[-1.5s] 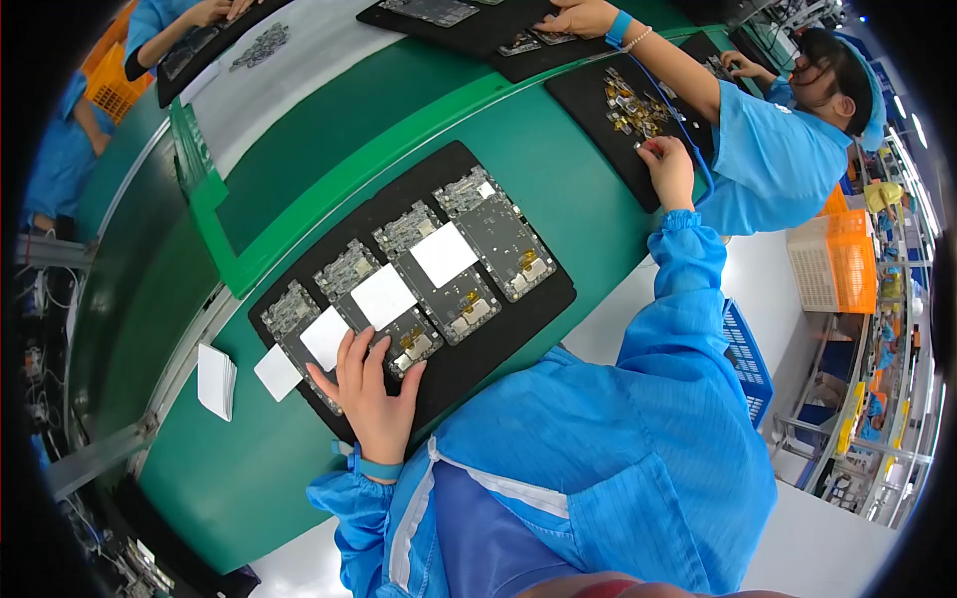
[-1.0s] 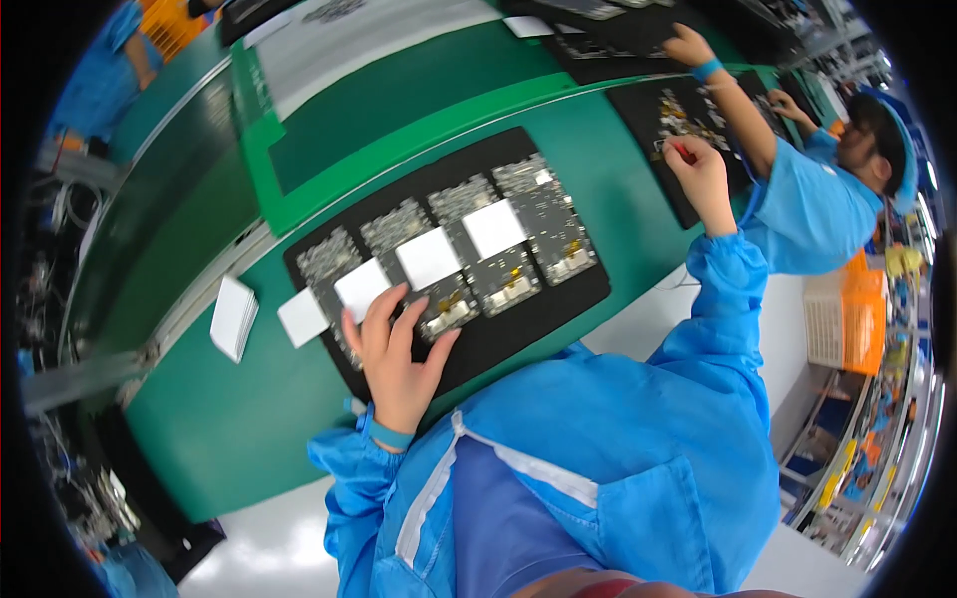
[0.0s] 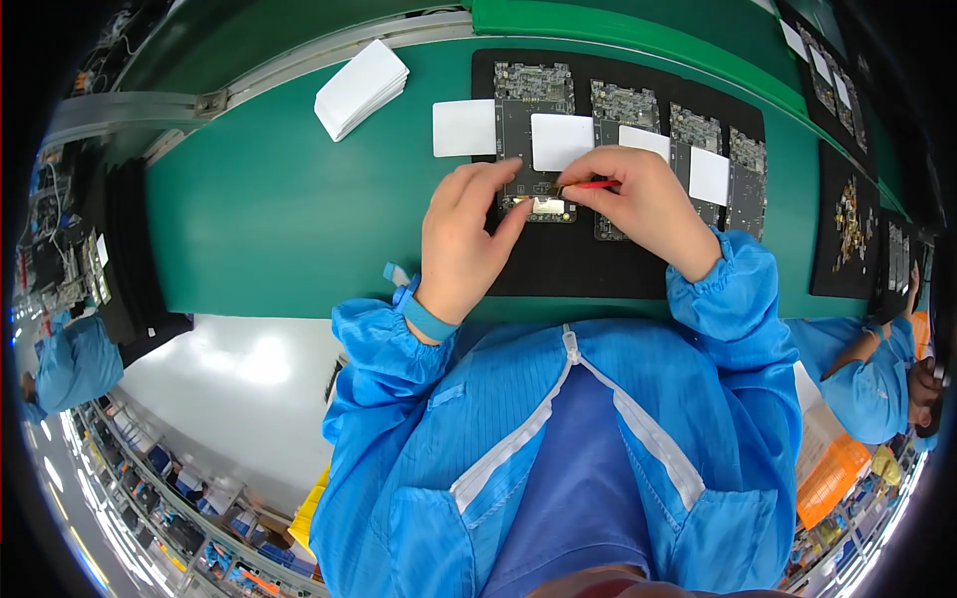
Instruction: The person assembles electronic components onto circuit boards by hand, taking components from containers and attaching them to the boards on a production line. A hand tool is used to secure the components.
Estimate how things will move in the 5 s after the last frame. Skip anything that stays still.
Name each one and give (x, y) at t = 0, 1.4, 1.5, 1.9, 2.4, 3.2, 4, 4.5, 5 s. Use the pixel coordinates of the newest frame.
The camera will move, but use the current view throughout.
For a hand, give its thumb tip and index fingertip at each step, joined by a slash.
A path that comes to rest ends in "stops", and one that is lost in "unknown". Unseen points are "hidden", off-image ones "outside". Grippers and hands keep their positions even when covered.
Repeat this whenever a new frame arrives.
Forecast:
red pry tool: (595, 185) (557, 192) (557, 193) (556, 194) (573, 189) (571, 199) (792, 102) (842, 87) (785, 254)
black foam tray: hidden hidden hidden hidden hidden hidden (770, 4) (784, 8) (671, 115)
circuit board: hidden hidden hidden hidden hidden hidden outside outside (650, 117)
circuit board: hidden hidden hidden hidden hidden hidden (797, 10) (808, 7) (720, 87)
circuit board: hidden hidden hidden hidden hidden hidden (826, 29) (843, 36) (792, 97)
camera module with gold flex: (550, 190) (541, 193) (541, 194) (542, 194) (546, 193) hidden (523, 199) (523, 199) hidden
left hand: (519, 207)/(508, 157) (528, 220)/(527, 188) (530, 221)/(528, 188) (533, 222)/(529, 187) (537, 222)/(528, 189) (523, 229)/(517, 189) (498, 219)/(492, 196) (505, 221)/(498, 199) (533, 226)/(517, 144)
right hand: (572, 194)/(571, 182) (565, 188)/(559, 183) (568, 192)/(560, 183) (568, 191)/(556, 183) (573, 194)/(567, 182) (573, 220)/(579, 193) (830, 63)/(829, 73) (829, 63)/(832, 84) (762, 231)/(766, 250)

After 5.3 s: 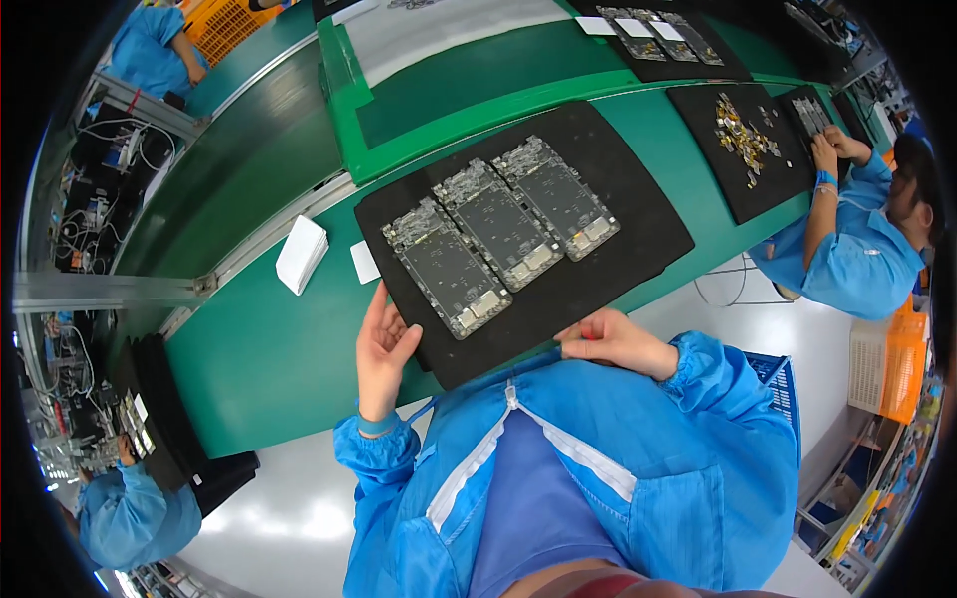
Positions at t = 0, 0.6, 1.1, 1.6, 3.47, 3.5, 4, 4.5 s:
red pry tool: (589, 335) hidden hidden (632, 148) (576, 223) (576, 223) (579, 228) (591, 240)
circuit board: (446, 268) (429, 247) stops
small gold flex component: hidden hidden (738, 128) (609, 157) hidden hidden hidden (577, 234)
left hand: (421, 330)/(382, 276) (382, 297)/(368, 272) (375, 296)/(369, 278) (481, 251)/(482, 230) (490, 247)/(492, 234) (492, 247)/(497, 235) (509, 244)/(513, 235) (516, 251)/(517, 238)
right hand: (564, 341)/(562, 354) (739, 160)/(750, 158) (738, 131)/(741, 133) (608, 152)/(609, 160) (587, 215)/(585, 215) (585, 215)/(583, 215) (587, 223)/(581, 218) (595, 257)/(574, 219)

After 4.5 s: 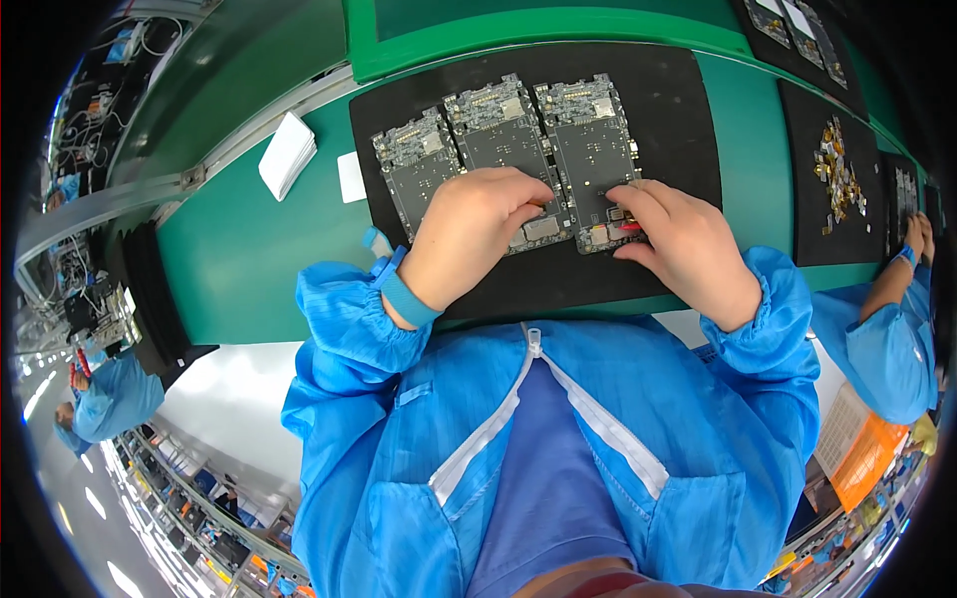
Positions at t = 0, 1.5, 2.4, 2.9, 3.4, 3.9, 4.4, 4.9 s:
red pry tool: (631, 227) (633, 230) (834, 207) (791, 189) (701, 162) (587, 187) (656, 182) (646, 181)
small gold flex component: (540, 209) (544, 241) (535, 216) (535, 216) hidden hidden hidden hidden
camera module with gold flex: hidden hidden hidden (824, 158) (649, 174) (540, 214) (624, 206) (622, 204)
left hand: (535, 209)/(541, 195) (540, 269)/(553, 222) (529, 256)/(535, 182) (516, 257)/(510, 192) (593, 238)/(594, 187) (534, 228)/(524, 186) (598, 258)/(609, 216) unknown
right hand: (629, 246)/(619, 196) (627, 242)/(619, 202) (821, 188)/(835, 184) (824, 161)/(828, 160) (662, 163)/(667, 163) (552, 214)/(551, 201) (631, 196)/(636, 187) (629, 198)/(630, 188)

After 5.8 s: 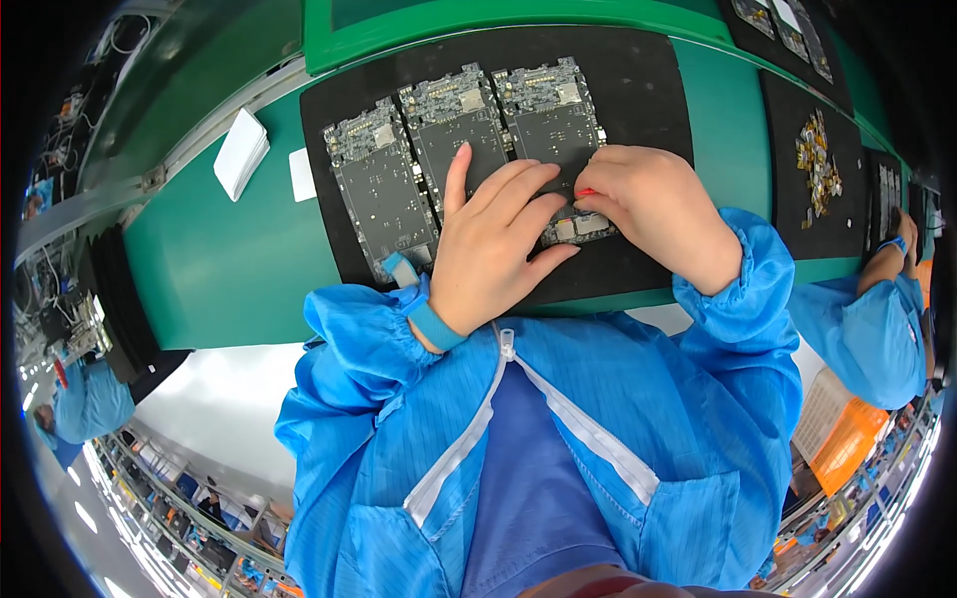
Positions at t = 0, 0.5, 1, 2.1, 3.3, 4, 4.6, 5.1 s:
red pry tool: (586, 193) (591, 190) (593, 194) (591, 224) hidden hidden (652, 189) (528, 190)
circuit board: (456, 147) (456, 147) (456, 147) (456, 147) (456, 147) (456, 147) (463, 146) (477, 158)
camera module with gold flex: (573, 206) (577, 206) (576, 208) hidden hidden (585, 183) stops
camera module with gold flex: hidden hidden hidden hidden hidden (808, 205) (596, 189) (496, 215)
right hand: (592, 200)/(594, 191) (590, 196)/(590, 187) (590, 200)/(590, 191) (601, 223)/(593, 211) (611, 240)/(602, 221) (792, 209)/(796, 210) (609, 199)/(608, 183) (509, 209)/(506, 199)

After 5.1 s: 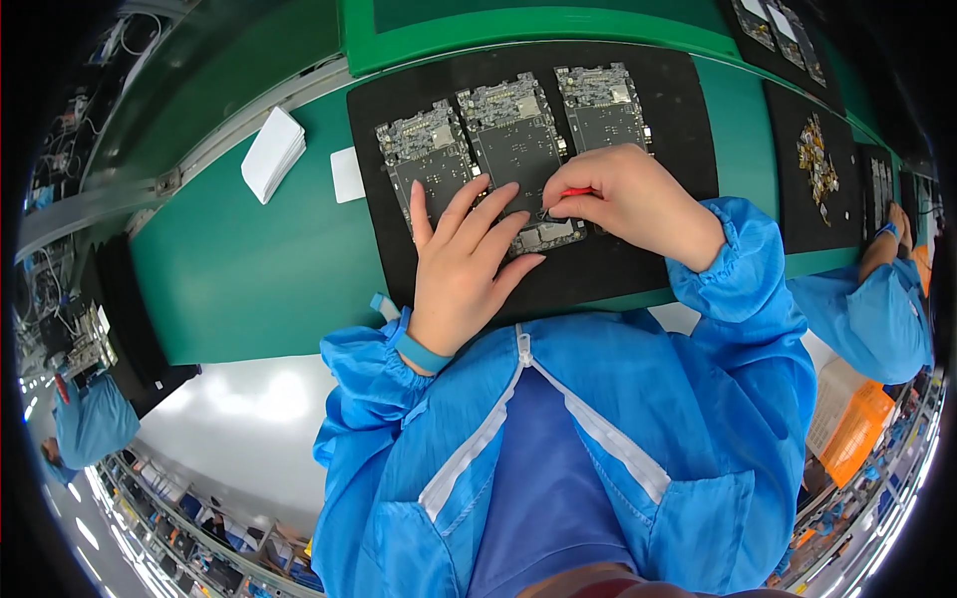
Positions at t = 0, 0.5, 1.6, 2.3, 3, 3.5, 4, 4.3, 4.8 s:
red pry tool: (577, 191) (572, 183) (552, 214) (559, 220) (574, 217) hidden hidden hidden hidden
right hand: (559, 210)/(556, 200) (555, 202)/(552, 189) (565, 217)/(560, 212) (577, 212)/(559, 206) (592, 223)/(589, 203) (586, 244)/(581, 228) (583, 227)/(575, 215) (800, 165)/(804, 159) (810, 172)/(811, 170)

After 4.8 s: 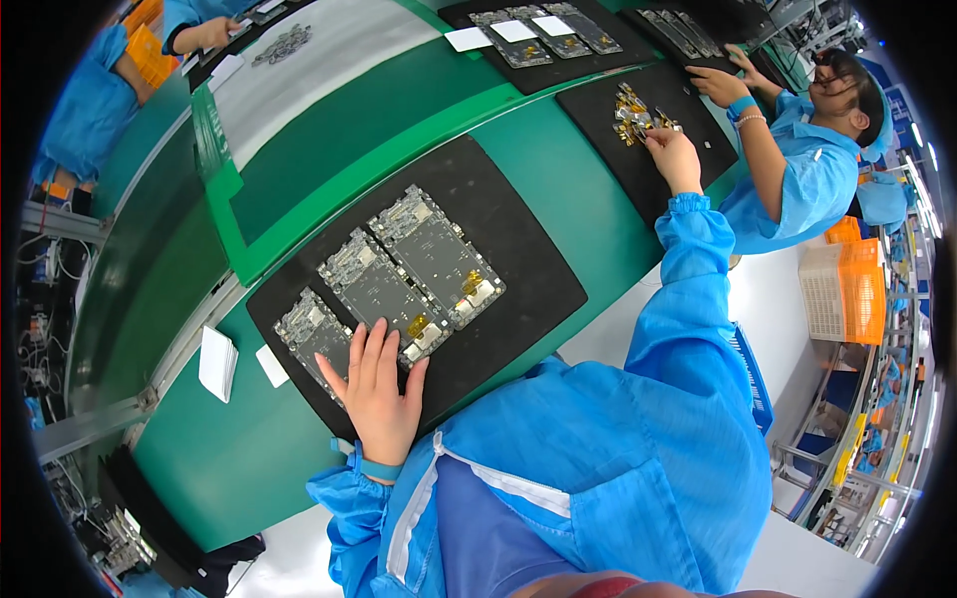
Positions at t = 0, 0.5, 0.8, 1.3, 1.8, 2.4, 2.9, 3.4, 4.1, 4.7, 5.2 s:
red pry tool: hidden hidden hidden hidden hidden (376, 304) hidden hidden hidden hidden (395, 362)
circuit board: (317, 342) (317, 342) (317, 342) (313, 350) (328, 360) (328, 360) (328, 360) (328, 360) (328, 360) (349, 358) (340, 359)
camera module with gold flex: hidden (643, 126) (651, 117) (570, 116) (342, 337) (350, 343) (352, 378) (350, 398) (366, 383) (378, 394) (370, 387)
small gold flex component: hidden hidden hidden (563, 133) (340, 353) (316, 377) (334, 400) (347, 400) (358, 403) (379, 411) (345, 376)
left hand: (417, 364)/(396, 335) (422, 364)/(399, 336) (417, 370)/(403, 350) (397, 387)/(378, 367) (345, 361)/(338, 337) (322, 382)/(311, 365) (341, 408)/(329, 390) (356, 411)/(349, 389) (362, 410)/(353, 393) (385, 422)/(378, 389) (361, 388)/(344, 362)
right hand: (647, 138)/(649, 135) (642, 129)/(644, 126) (650, 118)/(658, 114) (570, 116)/(574, 109) (352, 332)/(354, 335) (367, 337)/(363, 327) (355, 368)/(353, 362) (369, 390)/(347, 384) (382, 367)/(373, 362) (400, 379)/(391, 375) (422, 362)/(367, 350)

